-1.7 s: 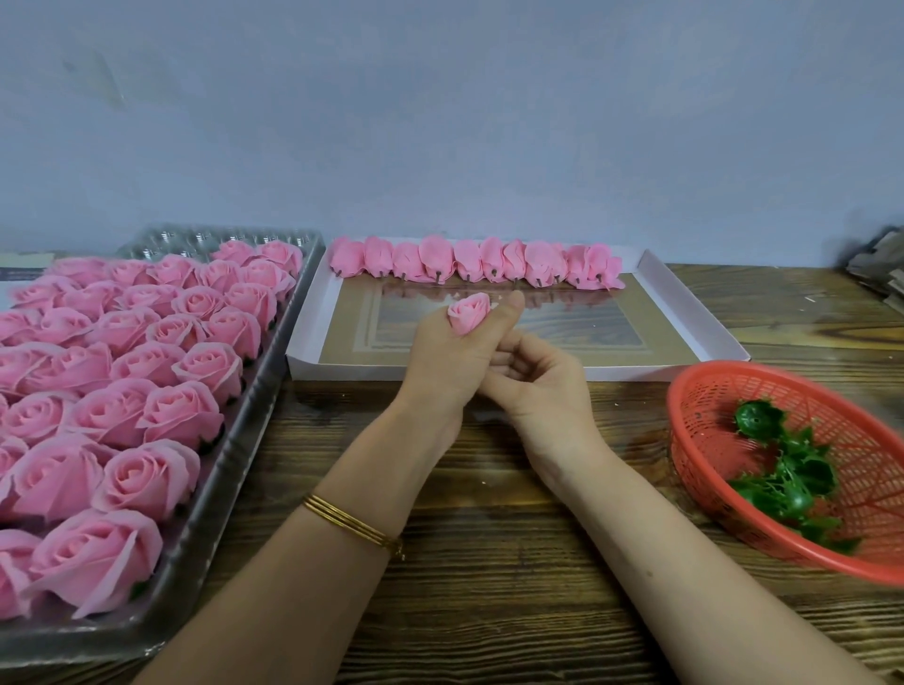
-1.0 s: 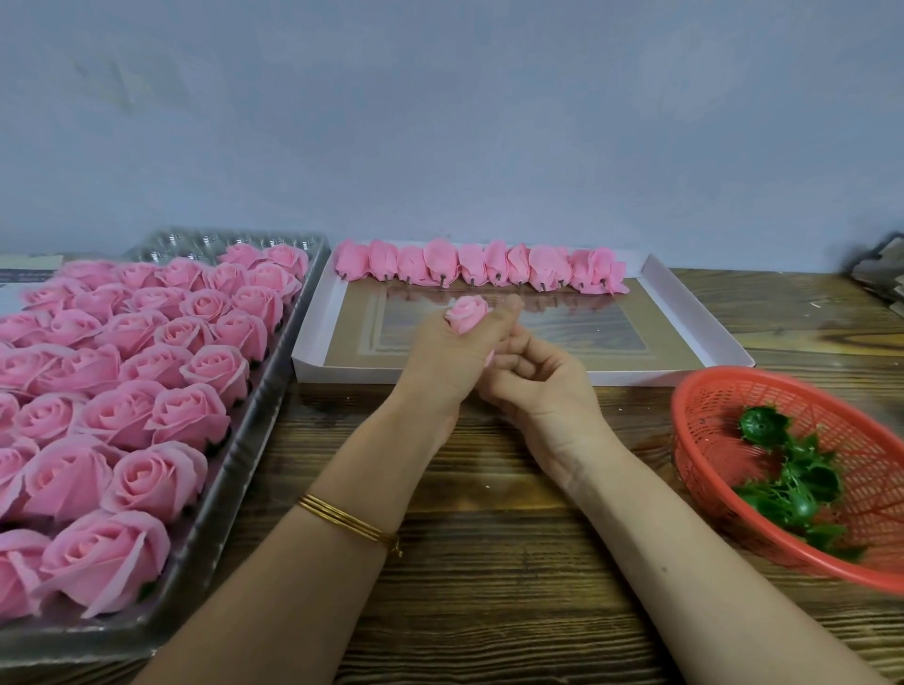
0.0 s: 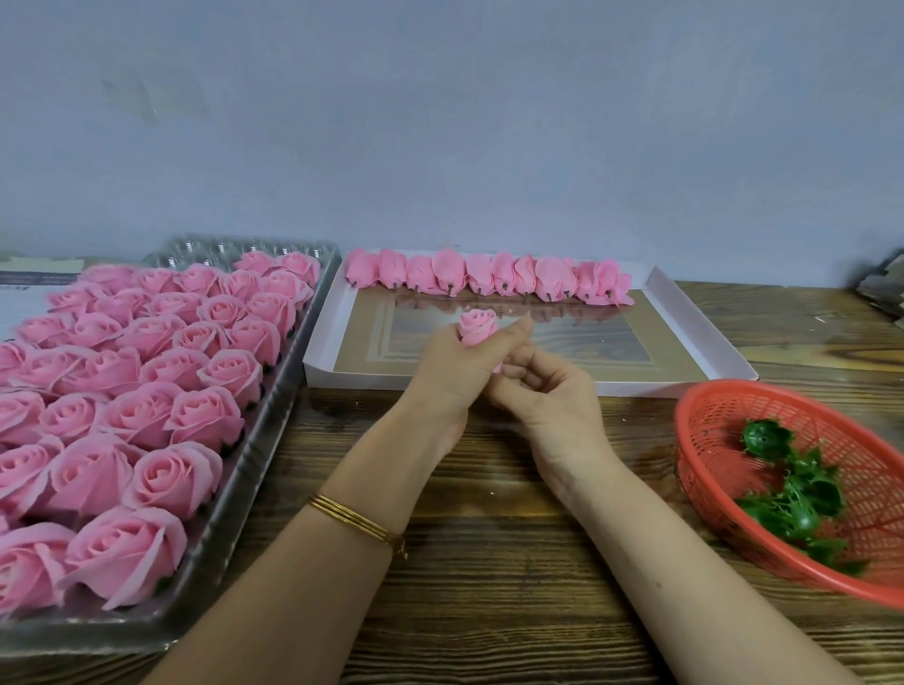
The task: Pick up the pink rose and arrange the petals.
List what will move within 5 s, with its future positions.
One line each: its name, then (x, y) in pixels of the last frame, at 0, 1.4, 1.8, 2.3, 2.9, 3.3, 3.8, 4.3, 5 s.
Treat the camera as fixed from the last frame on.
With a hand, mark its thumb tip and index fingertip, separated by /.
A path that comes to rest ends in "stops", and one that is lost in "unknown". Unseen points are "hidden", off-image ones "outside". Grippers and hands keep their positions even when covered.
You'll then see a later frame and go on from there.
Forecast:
pink rose: (477, 326) (473, 326) (481, 328) (491, 341) (498, 353) (498, 355) (486, 338) (483, 333) (461, 322)
left hand: (532, 323)/(525, 343) (527, 310)/(528, 348) (532, 318)/(519, 357) (519, 339)/(504, 365) (521, 355)/(518, 366) (529, 356)/(520, 370) (525, 331)/(505, 347) (536, 323)/(512, 354) (509, 305)/(504, 330)
right hand: (473, 380)/(481, 363) (485, 369)/(481, 362) (483, 369)/(485, 376) (510, 330)/(497, 331) (501, 346)/(491, 348) (500, 348)/(487, 350) (516, 349)/(496, 342) (472, 387)/(477, 347) (479, 383)/(470, 365)

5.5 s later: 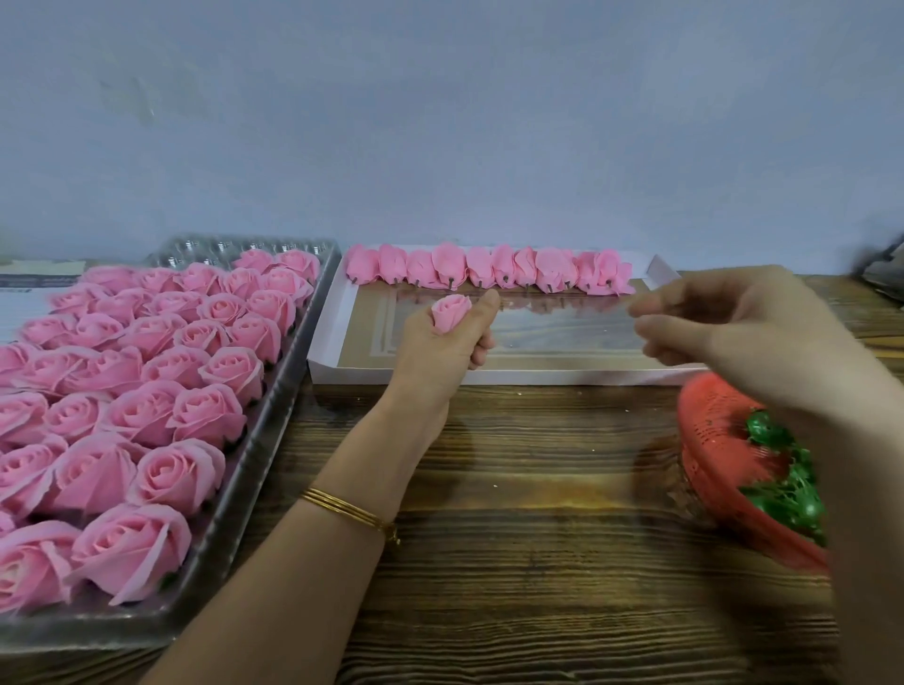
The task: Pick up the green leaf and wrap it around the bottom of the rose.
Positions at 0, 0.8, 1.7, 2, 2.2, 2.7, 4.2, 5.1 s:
pink rose: (451, 314) (450, 314) (450, 315) (449, 313) (449, 313) (449, 313) (461, 318) (475, 327)
green plastic leaf calyx: (768, 429) (769, 418) (766, 419) (778, 403) (777, 397) (791, 359) (503, 384) (499, 374)
left hand: (496, 293)/(487, 326) (497, 295)/(487, 326) (497, 294)/(486, 325) (496, 294)/(486, 323) (496, 294)/(485, 323) (497, 295)/(486, 322) (501, 289)/(511, 338) (512, 297)/(522, 350)
right hand: (635, 322)/(631, 314) (754, 444)/(768, 423) (786, 427)/(759, 413) (808, 418)/(760, 403) (802, 417)/(770, 400) (822, 394)/(758, 351) (511, 378)/(483, 363) (490, 391)/(490, 352)

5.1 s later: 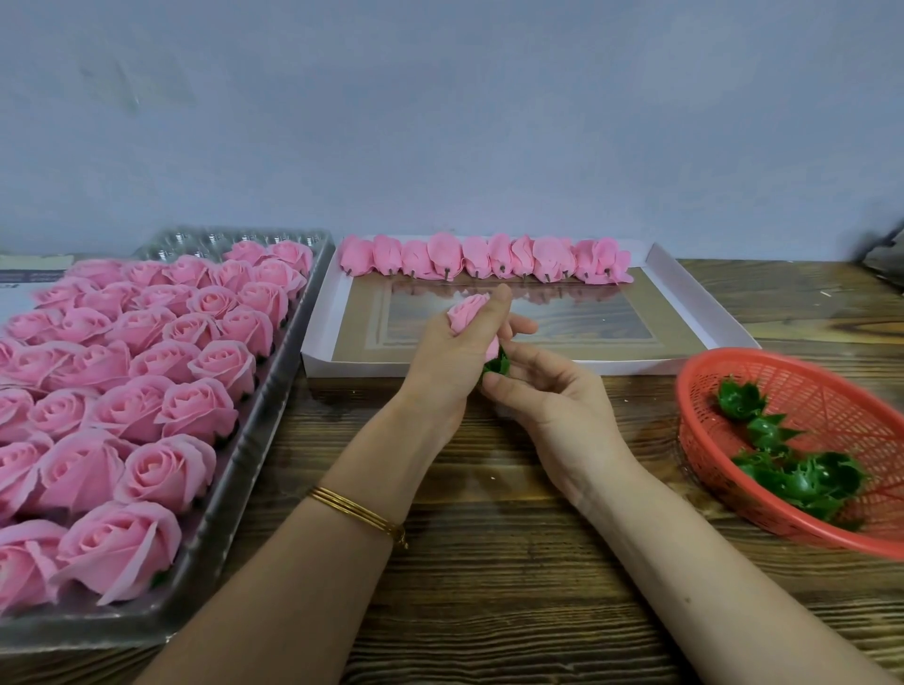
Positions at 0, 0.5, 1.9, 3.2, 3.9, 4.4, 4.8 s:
left hand: (508, 286)/(518, 340) (507, 284)/(508, 333) (506, 285)/(526, 333) (513, 289)/(543, 308) (521, 291)/(550, 311) stops
right hand: (487, 382)/(486, 343) (495, 373)/(488, 350) (493, 380)/(498, 351) (502, 367)/(489, 345) stops

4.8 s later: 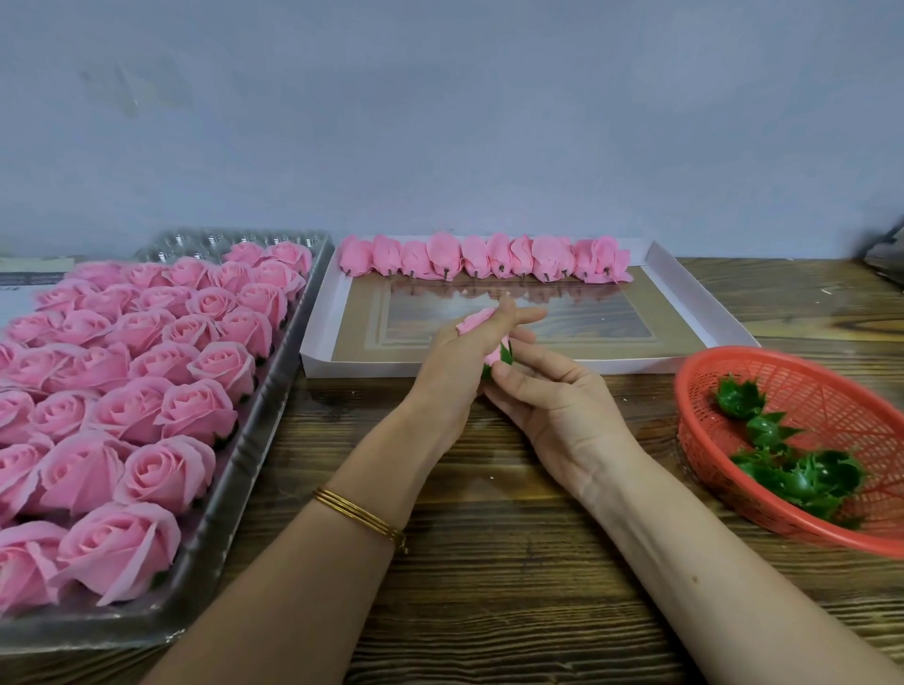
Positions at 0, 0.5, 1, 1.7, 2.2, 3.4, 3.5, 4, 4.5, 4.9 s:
pink rose: (480, 326) (485, 327) (494, 323) (492, 327) (489, 327) (504, 347) (507, 351) stops
green plastic leaf calyx: (499, 360) (503, 360) (508, 344) hidden hidden hidden hidden hidden hidden hidden
left hand: (519, 297)/(551, 314) (528, 318)/(537, 318) (550, 363)/(528, 345) (538, 341)/(524, 343) (539, 329)/(524, 349) (546, 342)/(553, 354) (548, 355)/(558, 362) (550, 376)/(555, 383) (543, 376)/(543, 377) (546, 376)/(541, 378)
right hand: (496, 372)/(484, 338) (484, 378)/(481, 357) (484, 372)/(494, 336) (483, 374)/(517, 338) (486, 373)/(519, 334) (514, 313)/(492, 313) (507, 320)/(488, 319) (489, 340)/(470, 346) (482, 355)/(458, 333) (476, 345)/(459, 333)

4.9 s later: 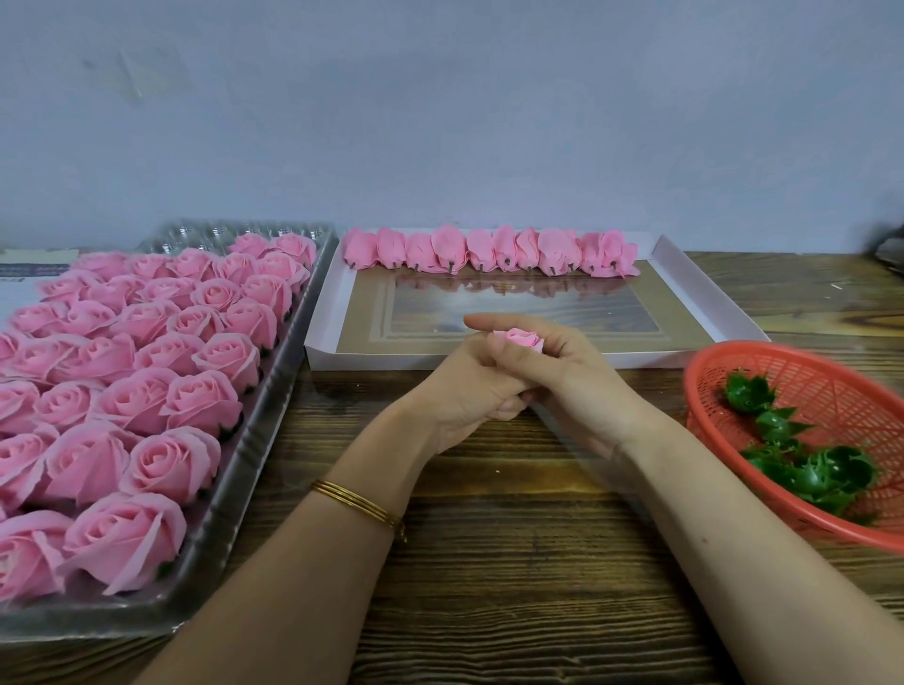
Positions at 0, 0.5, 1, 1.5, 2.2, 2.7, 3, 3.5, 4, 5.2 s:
pink rose: (520, 342) (503, 347) (516, 346) (516, 351) (524, 347) (518, 346) (522, 359) (528, 354) (528, 364) (527, 352)
left hand: (553, 369)/(548, 371) (561, 382)/(549, 386) (558, 374)/(550, 377) (546, 368)/(559, 362) (544, 356)/(557, 365) (565, 369)/(551, 376) (570, 389)/(560, 384) (573, 397)/(554, 392) (572, 403)/(557, 390) (561, 399)/(561, 380)
right hand: (484, 338)/(465, 326) (509, 335)/(477, 333) (539, 293)/(502, 304) (498, 312)/(491, 351) (477, 339)/(484, 319) (534, 305)/(507, 302) (511, 338)/(490, 336) (507, 378)/(484, 342) (513, 367)/(502, 347) (490, 376)/(490, 353)

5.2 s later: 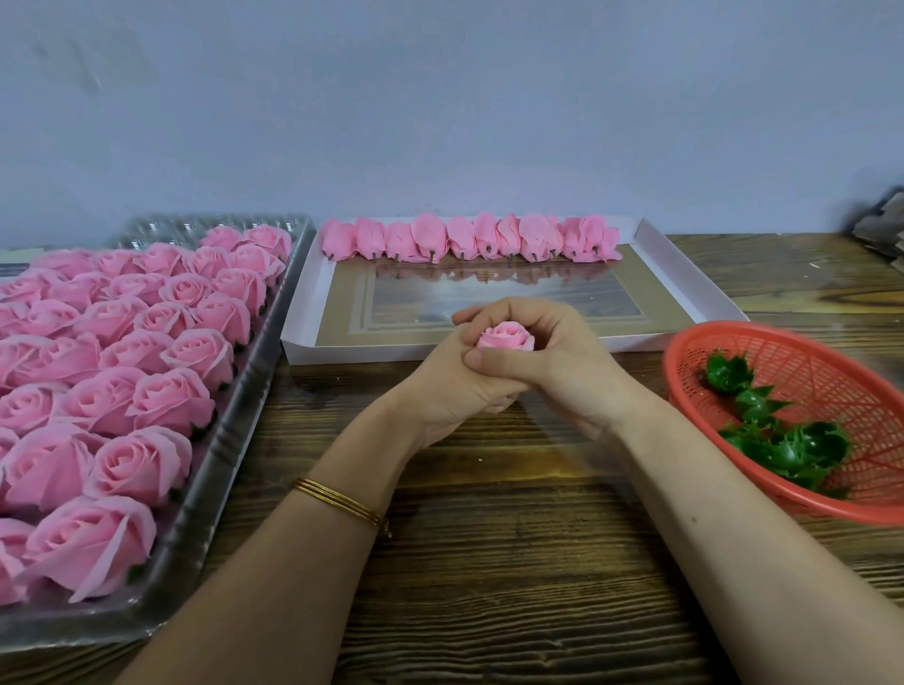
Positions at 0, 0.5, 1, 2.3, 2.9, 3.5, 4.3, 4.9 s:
pink rose: (506, 339) (492, 334) (491, 332) (511, 354) (486, 304) stops
left hand: (541, 385)/(541, 366) (539, 357)/(539, 359) (534, 353)/(534, 349) (548, 378)/(547, 358) (534, 313)/(513, 301) (530, 321)/(503, 332) (531, 325)/(527, 329) (532, 299)/(512, 235)
right hand: (469, 365)/(468, 341) (497, 302)/(481, 308) (498, 311)/(479, 311) (481, 323)/(479, 322) (506, 340)/(479, 309) (486, 349)/(464, 317) (481, 355)/(459, 325) (478, 353)/(473, 330)

